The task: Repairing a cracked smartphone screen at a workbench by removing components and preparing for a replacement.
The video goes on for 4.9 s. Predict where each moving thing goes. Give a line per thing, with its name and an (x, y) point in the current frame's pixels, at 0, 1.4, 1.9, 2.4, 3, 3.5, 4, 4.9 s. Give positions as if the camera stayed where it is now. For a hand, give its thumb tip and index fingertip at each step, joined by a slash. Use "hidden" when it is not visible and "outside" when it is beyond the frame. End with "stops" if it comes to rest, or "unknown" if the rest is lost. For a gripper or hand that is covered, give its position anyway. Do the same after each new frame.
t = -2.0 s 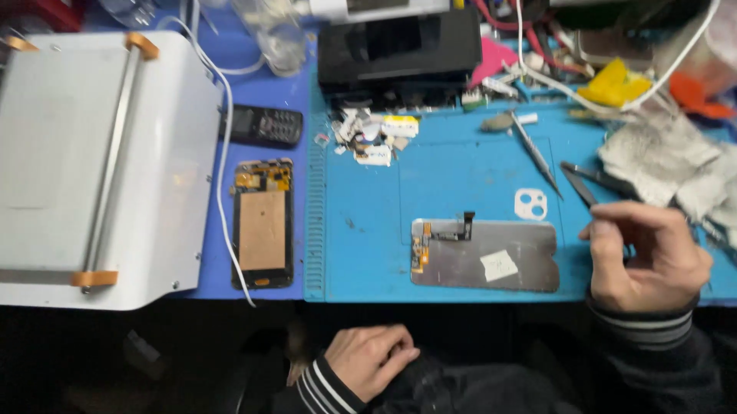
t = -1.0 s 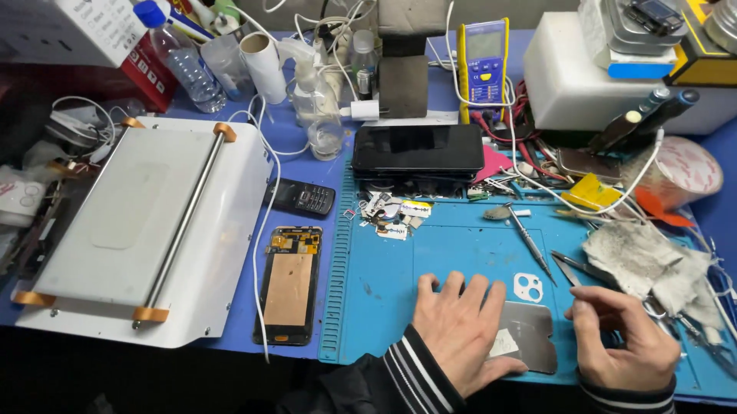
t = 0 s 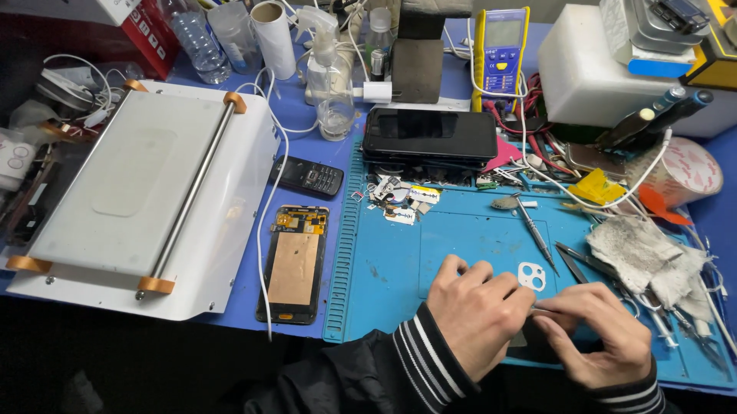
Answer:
cracked smartphone display panel: (497, 328) (481, 299) (471, 314) (483, 296) (454, 236) (450, 242) (454, 252) (493, 221)
left hand: (511, 306)/(514, 303) (470, 267)/(466, 245) (444, 249)/(440, 273) (425, 231)/(450, 224) (403, 228)/(408, 214) (426, 240)/(432, 238) (429, 242)/(436, 250) (449, 257)/(451, 266)
right hand: (541, 325)/(545, 304) (509, 270)/(521, 230) (515, 271)/(499, 249) (550, 245)/(541, 249) (509, 286)/(497, 260) (472, 320)/(472, 314) (496, 284)/(484, 269) (525, 262)/(517, 256)

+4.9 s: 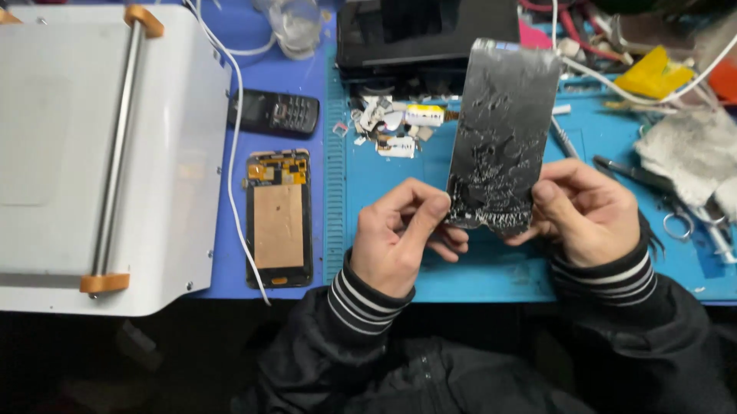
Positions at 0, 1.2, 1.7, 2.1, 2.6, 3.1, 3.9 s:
cracked smartphone display panel: (502, 140) (596, 152) (515, 218) (504, 206) (492, 197) (491, 188) (497, 194)
left hand: (446, 202)/(449, 212) (406, 198)/(414, 210) (476, 234)/(459, 175) (467, 231)/(464, 197) (485, 170)/(470, 127) (488, 160)/(478, 140) (493, 163)/(480, 144)
right hand: (543, 190)/(533, 182) (603, 176)/(615, 163) (539, 241)/(556, 208) (523, 236)/(540, 202) (516, 229)/(531, 188) (555, 124)/(548, 119) (550, 129)/(549, 121)

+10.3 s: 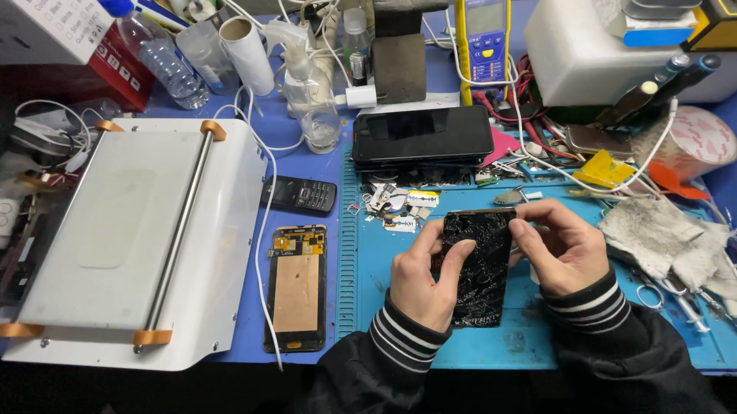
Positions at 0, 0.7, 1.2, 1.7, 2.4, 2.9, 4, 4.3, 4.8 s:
left hand: (469, 246)/(461, 229) (467, 247)/(461, 231) (468, 249)/(462, 230) (462, 231)/(456, 200) (505, 219)/(501, 209) (522, 232)/(481, 174) (500, 212)/(492, 209) (510, 214)/(489, 205) (509, 209)/(488, 208)

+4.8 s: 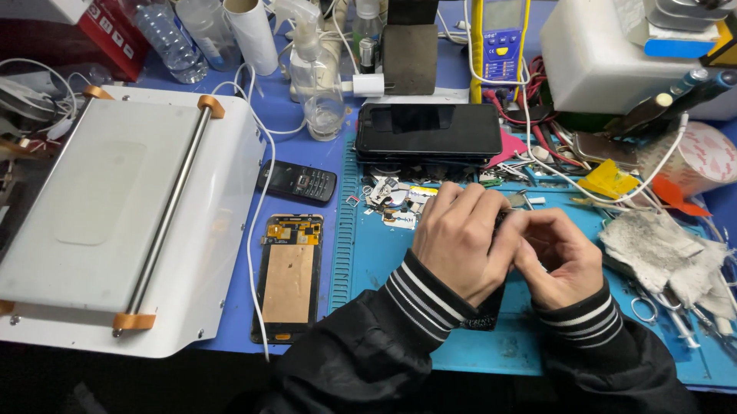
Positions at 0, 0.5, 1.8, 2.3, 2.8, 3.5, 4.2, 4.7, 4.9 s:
left hand: (529, 217)/(504, 214) (509, 212)/(505, 214) (533, 224)/(506, 213) (512, 209)/(507, 212) (523, 209)/(509, 209) (519, 209)/(510, 208) (520, 207)/(504, 210) (527, 211)/(500, 210) (513, 205)/(503, 210)

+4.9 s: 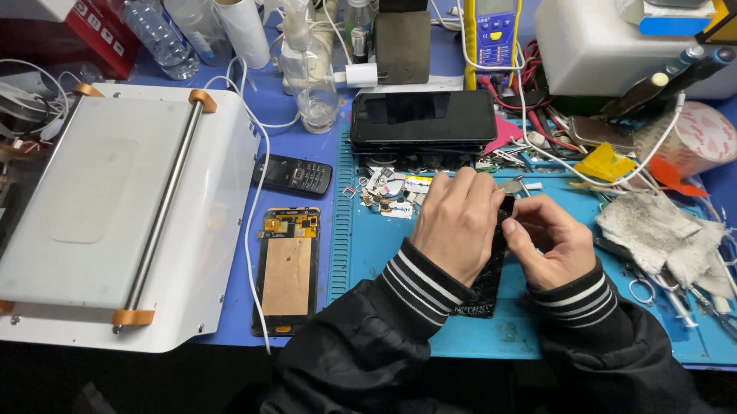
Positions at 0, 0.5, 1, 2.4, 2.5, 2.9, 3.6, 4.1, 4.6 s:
left hand: (504, 190)/(494, 197) (514, 194)/(496, 197) (519, 195)/(492, 196) (500, 200)/(501, 192) (498, 203)/(500, 191) (513, 199)/(497, 192) (490, 212)/(503, 192) (500, 204)/(503, 194) (509, 206)/(502, 196)
right hand: (511, 220)/(508, 220) (512, 220)/(508, 221) (510, 220)/(507, 220) (518, 205)/(501, 222) (512, 207)/(501, 225) (509, 224)/(501, 221) (506, 222)/(502, 218) (515, 213)/(505, 214) (513, 216)/(505, 222)

